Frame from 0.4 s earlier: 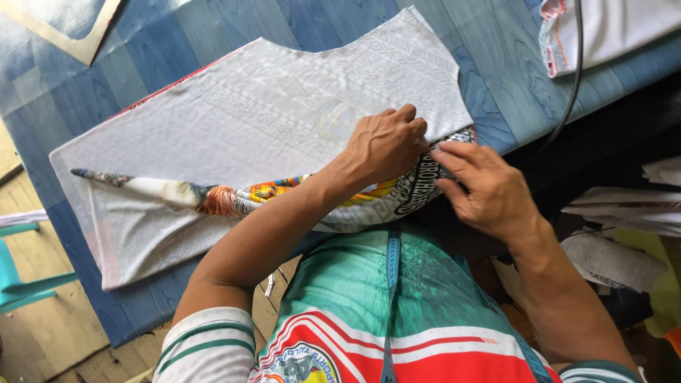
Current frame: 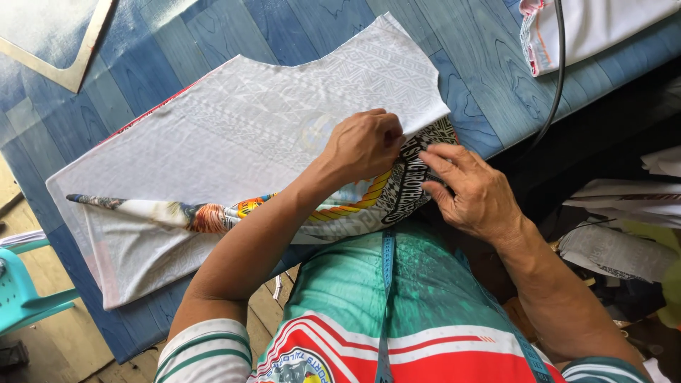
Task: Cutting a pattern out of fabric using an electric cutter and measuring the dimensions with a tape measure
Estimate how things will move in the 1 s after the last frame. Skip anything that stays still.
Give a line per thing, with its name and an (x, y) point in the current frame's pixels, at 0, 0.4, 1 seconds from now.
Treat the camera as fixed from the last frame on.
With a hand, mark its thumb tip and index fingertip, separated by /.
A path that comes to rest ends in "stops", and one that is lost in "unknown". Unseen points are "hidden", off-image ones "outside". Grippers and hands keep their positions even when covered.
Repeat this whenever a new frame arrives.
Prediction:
left hand: (406, 149)/(402, 145) (401, 143)/(398, 140) (393, 134)/(389, 140)
right hand: (420, 181)/(417, 158) (425, 170)/(421, 147) (554, 29)/(556, 8)

